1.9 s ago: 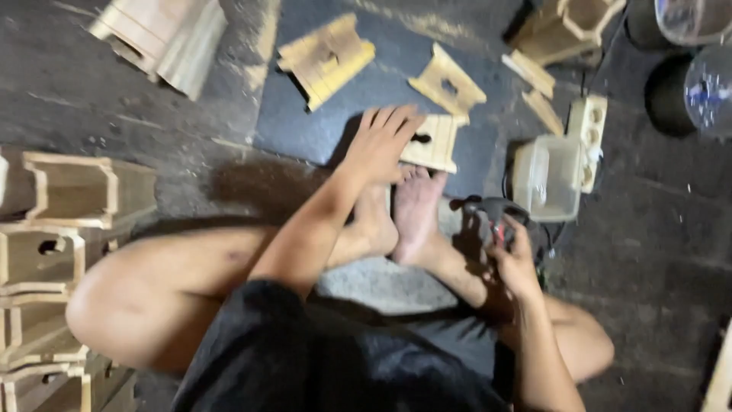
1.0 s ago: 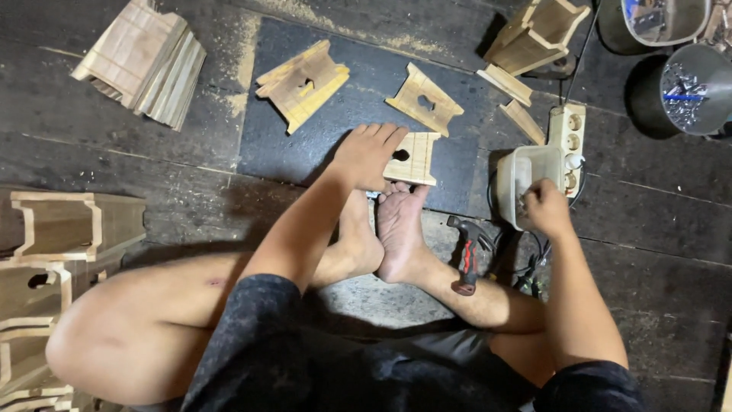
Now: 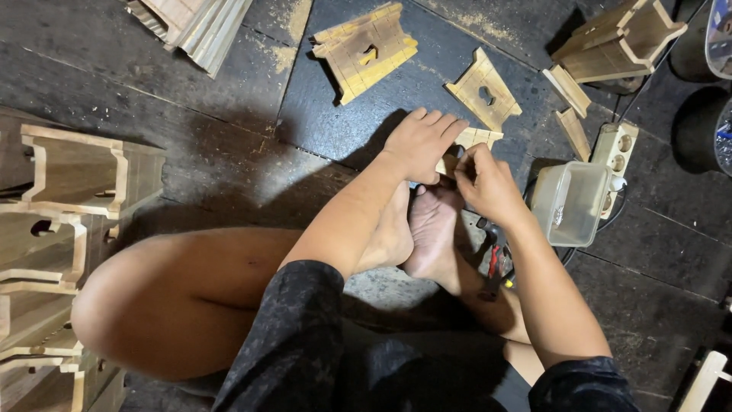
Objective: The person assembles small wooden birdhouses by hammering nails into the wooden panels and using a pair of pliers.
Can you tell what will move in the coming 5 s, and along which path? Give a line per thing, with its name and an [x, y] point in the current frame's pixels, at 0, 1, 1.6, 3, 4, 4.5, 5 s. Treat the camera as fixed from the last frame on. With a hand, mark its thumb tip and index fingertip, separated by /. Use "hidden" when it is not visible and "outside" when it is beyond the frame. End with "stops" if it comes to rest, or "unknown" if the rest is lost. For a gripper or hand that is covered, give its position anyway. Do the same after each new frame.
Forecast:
claw hammer with red and black handle: [494, 255] [494, 255] [497, 249] [531, 223] [494, 204] [479, 201] [472, 220]
partly assembled wooden birdhouse: [457, 149] [458, 154] [452, 153] [454, 157] [454, 153] [456, 148] [443, 174]
left hand: [435, 177]/[464, 121] [444, 187]/[454, 157] [452, 181]/[458, 172] [441, 181]/[458, 132] [429, 185]/[452, 131] [433, 180]/[454, 126] [438, 153]/[460, 110]
right hand: [459, 174]/[463, 162] [480, 205]/[505, 201] [485, 270]/[497, 258] [506, 247]/[537, 215] [480, 231]/[493, 199] [471, 223]/[479, 192] [484, 213]/[493, 188]

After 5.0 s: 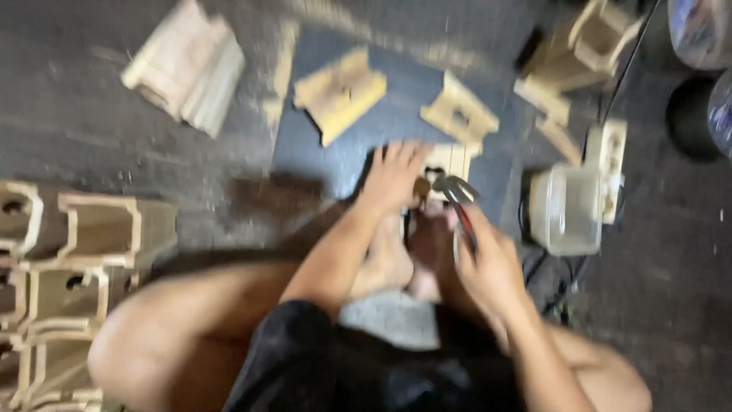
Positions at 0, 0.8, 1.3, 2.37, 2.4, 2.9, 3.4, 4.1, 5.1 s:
claw hammer with red and black handle: [461, 209] [472, 174] [507, 215] [524, 247] stops
partly assembled wooden birdhouse: [439, 169] [449, 139] [446, 130] [443, 138] [445, 137] [428, 152] [441, 156] stops
yellowish wooden panel with keyhole: [459, 116] [459, 116] [459, 116] [459, 116] [459, 116] [459, 116] [488, 84] [459, 156] [454, 152]
left hand: [429, 149]/[443, 105] [429, 152]/[443, 112] [452, 173]/[433, 104] [434, 161]/[421, 91] [438, 159]/[423, 83] [418, 93]/[403, 112] [480, 88]/[502, 68] [455, 191]/[466, 132] [447, 188]/[466, 135]
right hand: [471, 201]/[478, 176] [462, 203]/[465, 189] [495, 232]/[515, 198] [574, 198]/[575, 180] [575, 199]/[578, 178] [457, 155]/[459, 134] [546, 162]/[553, 149] [556, 194]/[555, 180] [468, 181]/[469, 178]

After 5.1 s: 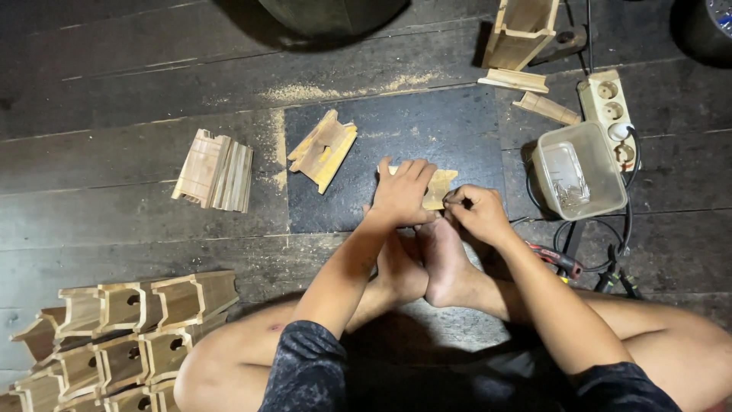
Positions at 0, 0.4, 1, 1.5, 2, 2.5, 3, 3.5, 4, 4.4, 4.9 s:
claw hammer with red and black handle: [549, 255] [549, 255] [517, 238] [518, 239] [516, 234] [512, 237] [487, 227] [476, 234] [475, 227] [478, 223] [478, 234]
left hand: [435, 218]/[434, 168] [435, 217]/[434, 169] [435, 215]/[435, 168] [439, 217]/[434, 168] [437, 216]/[435, 167] [439, 217]/[435, 167] [435, 218]/[435, 167] [445, 216]/[434, 172] [443, 213]/[432, 167] [438, 217]/[434, 168] [457, 213]/[440, 173]
right hand: [451, 205]/[450, 203] [451, 207]/[452, 208] [520, 256]/[535, 225] [523, 260]/[526, 245] [495, 256]/[505, 244] [487, 258]/[498, 249] [473, 248]/[486, 211] [473, 255]/[475, 231] [476, 250]/[470, 219] [472, 251]/[478, 238] [471, 254]/[475, 229]

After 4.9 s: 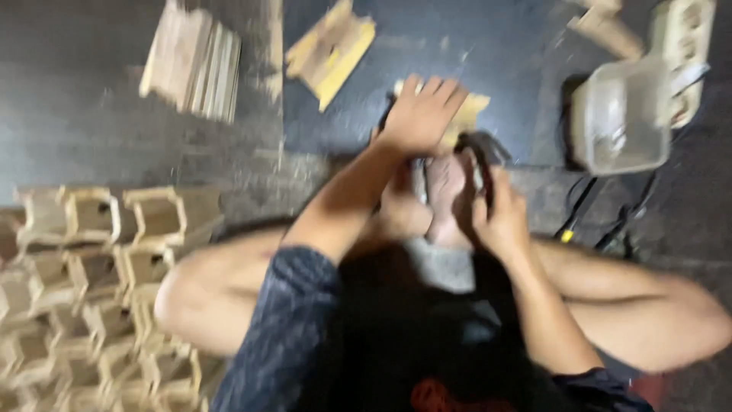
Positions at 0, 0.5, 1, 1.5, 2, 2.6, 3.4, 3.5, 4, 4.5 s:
claw hammer with red and black handle: [484, 172] [483, 172] [527, 174] [511, 192] stops
partly assembled wooden birdhouse: [454, 119] [443, 115] [451, 94] [464, 99] [418, 81] [435, 107] [438, 113] stops
yellowish wooden panel with keyhole: [452, 114] [441, 109] [409, 93] [422, 91] [419, 77] [434, 101] [437, 108] [439, 109] [439, 111] [435, 119]
left hand: [471, 146]/[460, 96] [451, 123]/[458, 65] [430, 147]/[436, 71] [442, 155]/[445, 106] [426, 120]/[439, 111] [403, 143]/[414, 79] [401, 146]/[415, 105] stops
right hand: [477, 193]/[488, 166] [482, 175]/[495, 147] [511, 193]/[531, 158] [551, 177]/[575, 155] [573, 136]/[569, 129] [597, 120]/[605, 123] [486, 148]/[487, 149] [492, 146]/[492, 147] [480, 153]/[487, 154] [475, 157]/[480, 160]

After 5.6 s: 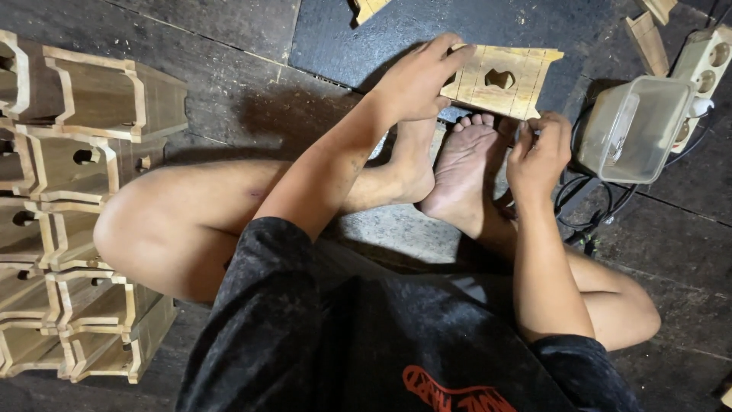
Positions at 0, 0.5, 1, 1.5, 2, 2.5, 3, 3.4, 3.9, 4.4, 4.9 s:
claw hammer with red and black handle: [524, 188] [524, 188] [524, 188] [524, 188] [524, 188] [524, 188] [524, 188] [524, 188] [524, 188] [536, 179] [547, 171]
partly assembled wooden birdhouse: [500, 84] [501, 80] [501, 82] [501, 82] [498, 76] [498, 72] [499, 74] [497, 67] [495, 67] [511, 77] [501, 86]
yellowish wooden panel with keyhole: [500, 80] [501, 76] [500, 78] [501, 78] [498, 72] [498, 69] [498, 71] [496, 64] [495, 64] [510, 74] [501, 81]
left hand: [443, 104]/[472, 50] [433, 89]/[478, 57] [433, 95]/[479, 57] [442, 96]/[480, 54] [443, 102]/[475, 59] [436, 101]/[475, 61] [439, 101]/[476, 58] [445, 105]/[467, 64] [450, 109]/[460, 76] [440, 89]/[460, 73] [432, 98]/[478, 58]
right hand: [532, 125]/[536, 125] [538, 125]/[540, 123] [529, 122]/[534, 125] [546, 129]/[551, 133] [484, 94]/[491, 85] [482, 97]/[490, 90] [488, 97]/[498, 83] [481, 94]/[487, 69] [484, 97]/[489, 79] [475, 102]/[474, 71] [526, 189]/[536, 193]

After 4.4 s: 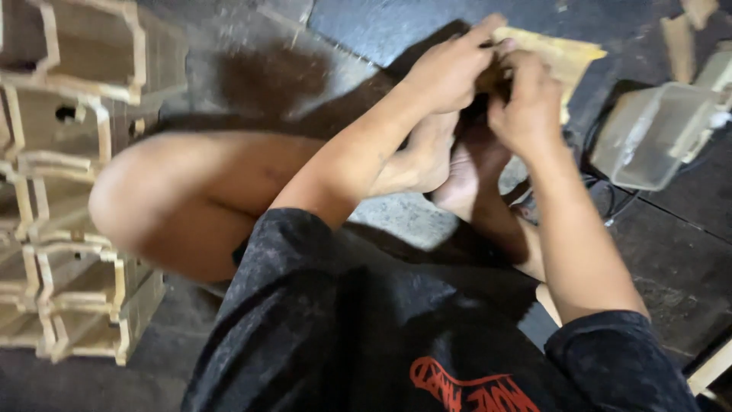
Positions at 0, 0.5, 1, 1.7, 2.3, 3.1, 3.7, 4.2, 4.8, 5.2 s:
claw hammer with red and black handle: [551, 177] [562, 170] [543, 120] [561, 121] [541, 113] [562, 115] [525, 124] [533, 115] [569, 177] [551, 181]
partly assembled wooden birdhouse: [547, 69] [537, 77] [534, 72] [532, 65] [545, 69] [538, 68] [531, 77] [523, 70] [519, 59] [557, 13]
yellowish wooden panel with keyhole: [547, 65] [538, 72] [534, 69] [533, 61] [545, 66] [539, 64] [532, 73] [524, 65] [522, 54] [562, 7]
left hand: [469, 74]/[493, 58] [461, 84]/[517, 45] [449, 81]/[513, 42] [458, 74]/[511, 45] [453, 177]/[484, 141] [466, 87]/[508, 41] [465, 82]/[505, 47] [461, 84]/[492, 50] [471, 77]/[519, 10] [586, 82]/[579, 20]
right hand: [507, 92]/[512, 58] [537, 186]/[546, 190] [530, 152]/[547, 121] [541, 156]/[566, 111] [514, 196]/[535, 160] [539, 148]/[567, 107] [515, 151]/[524, 113] [515, 149]/[527, 125] [541, 196]/[585, 165] [521, 190]/[550, 169]

